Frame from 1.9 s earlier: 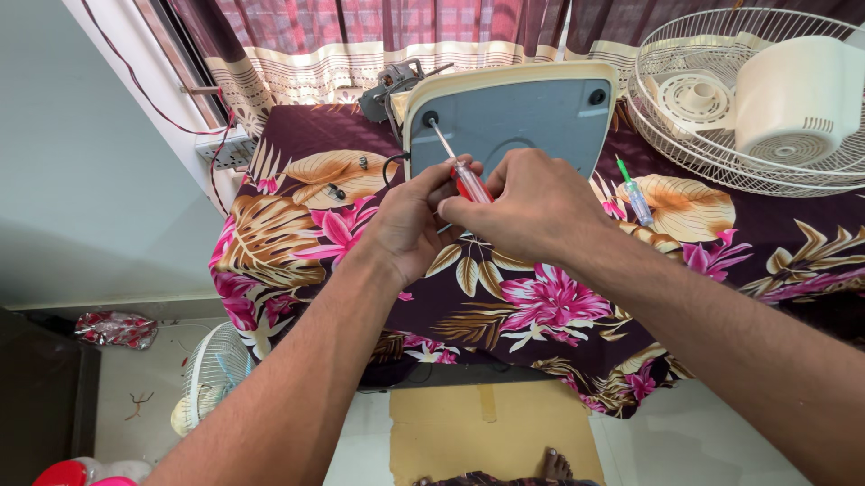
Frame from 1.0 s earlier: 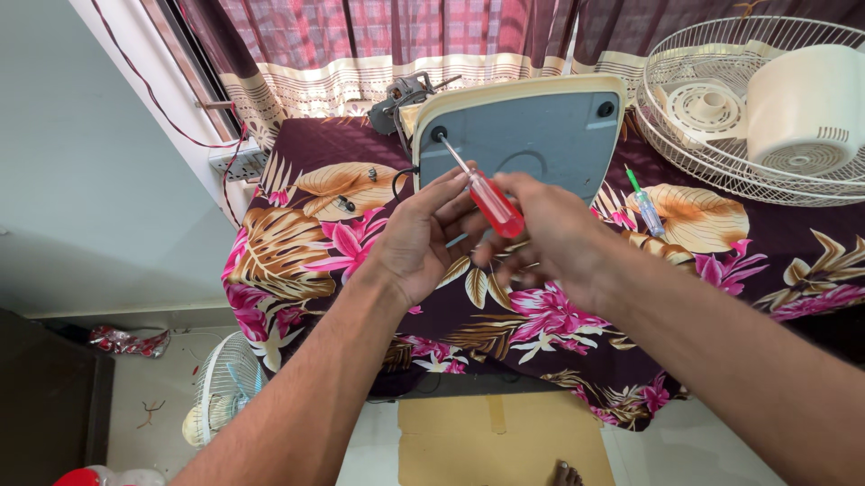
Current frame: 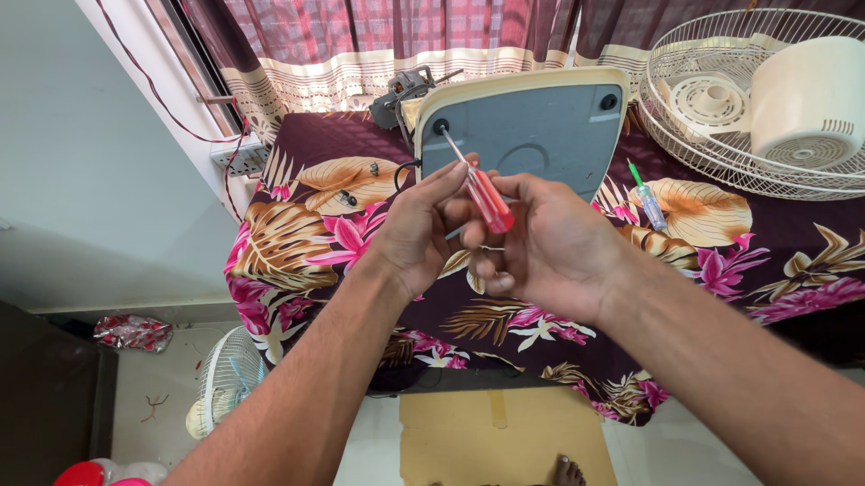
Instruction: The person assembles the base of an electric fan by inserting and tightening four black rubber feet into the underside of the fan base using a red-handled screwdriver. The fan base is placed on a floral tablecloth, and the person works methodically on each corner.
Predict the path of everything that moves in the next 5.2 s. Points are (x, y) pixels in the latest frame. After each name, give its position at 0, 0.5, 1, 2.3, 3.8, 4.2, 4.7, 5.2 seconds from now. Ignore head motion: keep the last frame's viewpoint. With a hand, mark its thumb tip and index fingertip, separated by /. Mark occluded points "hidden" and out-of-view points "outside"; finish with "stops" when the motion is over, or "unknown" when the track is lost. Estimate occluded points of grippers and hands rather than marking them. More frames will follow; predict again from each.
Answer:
left hand: (458, 165)/(477, 161) (460, 164)/(476, 171) (458, 156)/(486, 167) (455, 164)/(480, 176) (428, 159)/(391, 127) (444, 147)/(417, 121) stops
right hand: (488, 178)/(456, 213) (473, 216)/(512, 214) (493, 198)/(457, 230) (449, 203)/(508, 209) (468, 193)/(513, 214) (471, 185)/(506, 214) (476, 174)/(457, 204) (464, 204)/(500, 207)

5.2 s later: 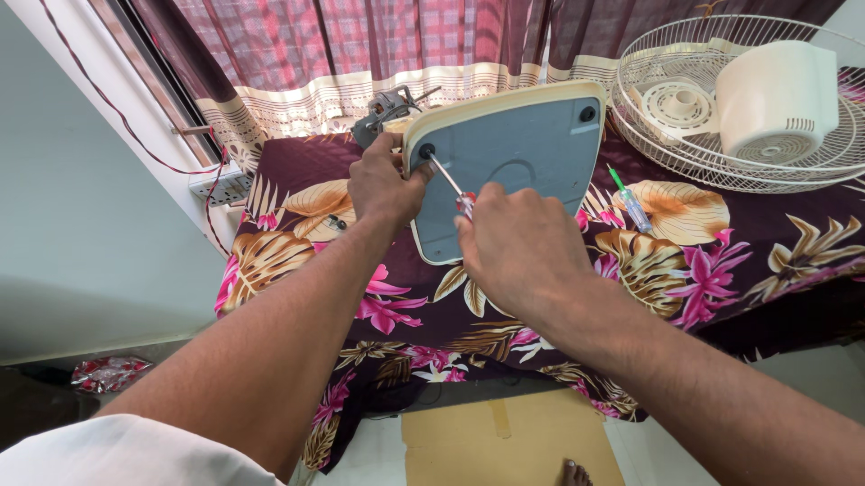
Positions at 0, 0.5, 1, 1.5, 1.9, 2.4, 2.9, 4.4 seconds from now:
right hand: (461, 222)/(497, 223) (474, 186)/(453, 213) (466, 227)/(498, 228) (479, 173)/(458, 203) (463, 228)/(505, 219) (464, 194)/(487, 234) (471, 194)/(473, 224) (458, 202)/(458, 232)

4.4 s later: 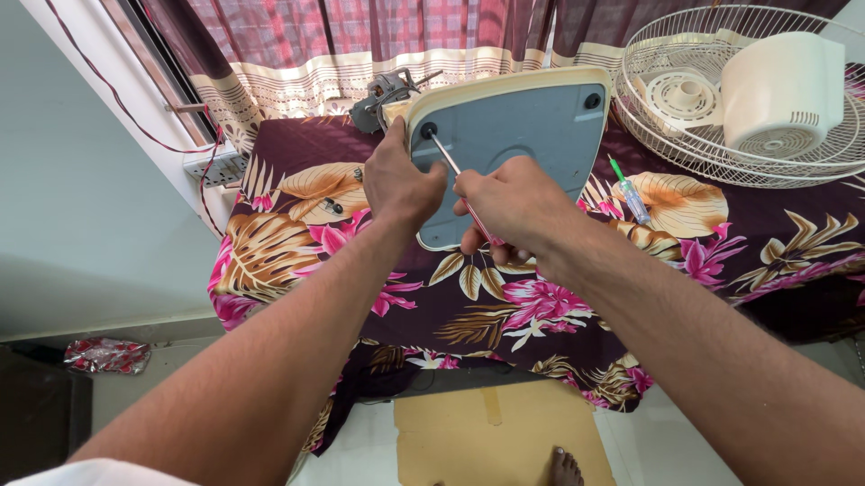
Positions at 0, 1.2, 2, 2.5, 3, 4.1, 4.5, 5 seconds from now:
red-handled screwdriver: (465, 196) (488, 205) (609, 148) (635, 147) (606, 177) (600, 189) (609, 196) (609, 196)
left hand: (437, 165)/(399, 121) (489, 129)/(490, 124) (572, 153)/(571, 150) (637, 171)/(624, 167) (607, 199)/(596, 193) (603, 205)/(593, 204) (601, 179)/(591, 180) (545, 159)/(542, 159)
right hand: (462, 183)/(461, 214) (513, 185)/(499, 202) (610, 165)/(593, 167) (640, 160)/(636, 159) (612, 187)/(607, 182) (613, 196)/(615, 194) (613, 166)/(607, 168) (568, 156)/(561, 158)

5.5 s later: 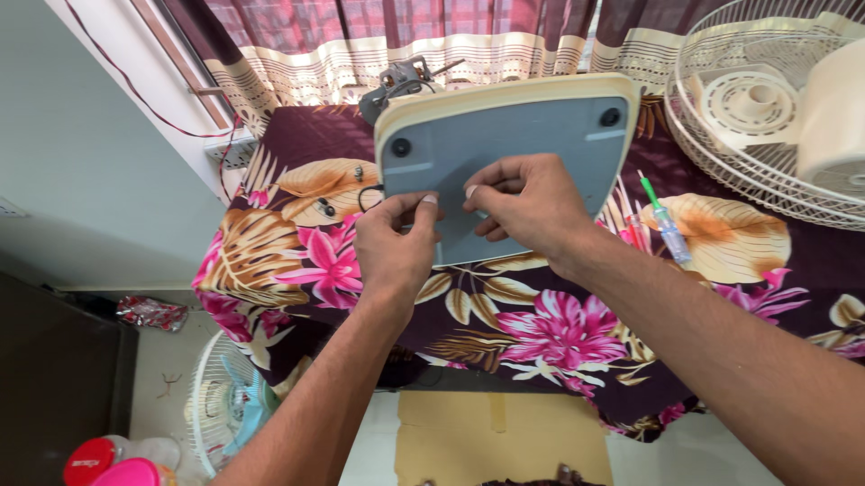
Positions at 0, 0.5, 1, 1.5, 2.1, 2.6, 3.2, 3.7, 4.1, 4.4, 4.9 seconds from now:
black rubber foot with screw: (328, 211) (328, 211) (328, 211) (328, 211) (327, 213) (316, 220) (318, 234) (379, 253) (404, 265) (413, 264) (445, 255)
left hand: (431, 198)/(433, 197) (347, 225)/(351, 222) (323, 235)/(313, 210) (332, 234)/(315, 199) (334, 232)/(317, 198) (328, 225)/(317, 200) (329, 231)/(319, 209) (384, 251)/(385, 244) (403, 261)/(405, 256) (415, 261)/(415, 253) (421, 246)/(390, 226)
right hand: (476, 195)/(469, 192) (374, 243)/(368, 245) (337, 235)/(350, 211) (349, 224)/(366, 206) (341, 223)/(355, 200) (315, 218)/(333, 200) (330, 246)/(334, 220) (392, 258)/(402, 244) (413, 271)/(423, 258) (425, 267)/(433, 257) (453, 260)/(463, 249)

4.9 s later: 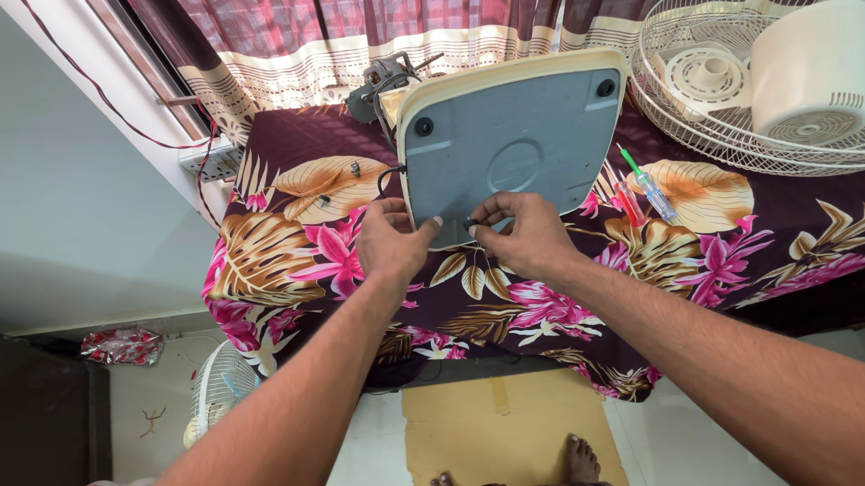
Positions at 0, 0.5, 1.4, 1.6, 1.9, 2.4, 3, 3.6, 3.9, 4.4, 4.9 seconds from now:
black rubber foot with screw: (470, 224) (471, 218) (457, 225) (455, 227) (456, 236) (448, 240) (448, 237) stops
left hand: (438, 224)/(402, 209) (441, 221)/(410, 209) (434, 222)/(414, 205) (431, 220)/(415, 205) (432, 219)/(420, 208) (436, 215)/(424, 206) stops
right hand: (474, 232)/(480, 222) (475, 229)/(479, 218) (462, 233)/(466, 225) (461, 235)/(464, 227) (462, 245)/(466, 232) (455, 248)/(456, 237) (452, 246)/(454, 235) (452, 242)/(457, 236) (450, 241)/(456, 238) (450, 242)/(462, 246) (448, 241)/(456, 241)

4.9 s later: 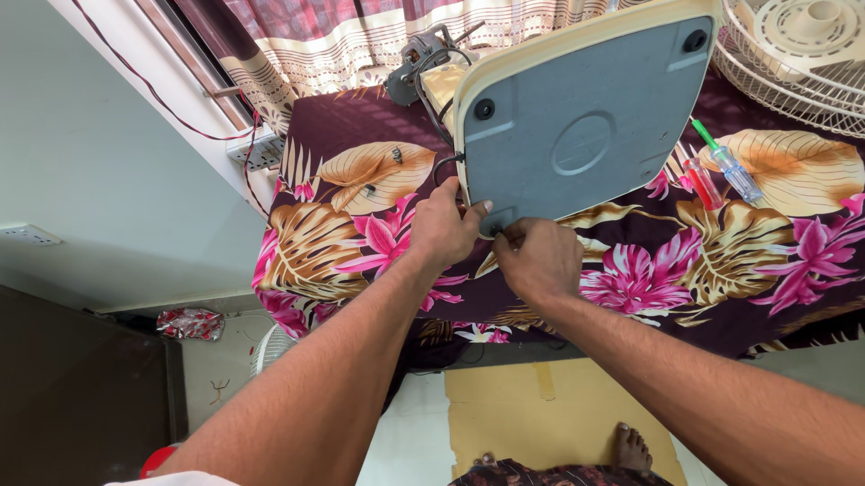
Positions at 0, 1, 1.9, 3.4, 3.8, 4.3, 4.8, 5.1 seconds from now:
right hand: (497, 238)/(506, 237) (500, 232)/(500, 255) (496, 236)/(504, 241) (504, 234)/(497, 242) (501, 237)/(513, 240) (497, 243)/(507, 244) (505, 235)/(494, 252) (497, 233)/(508, 239)

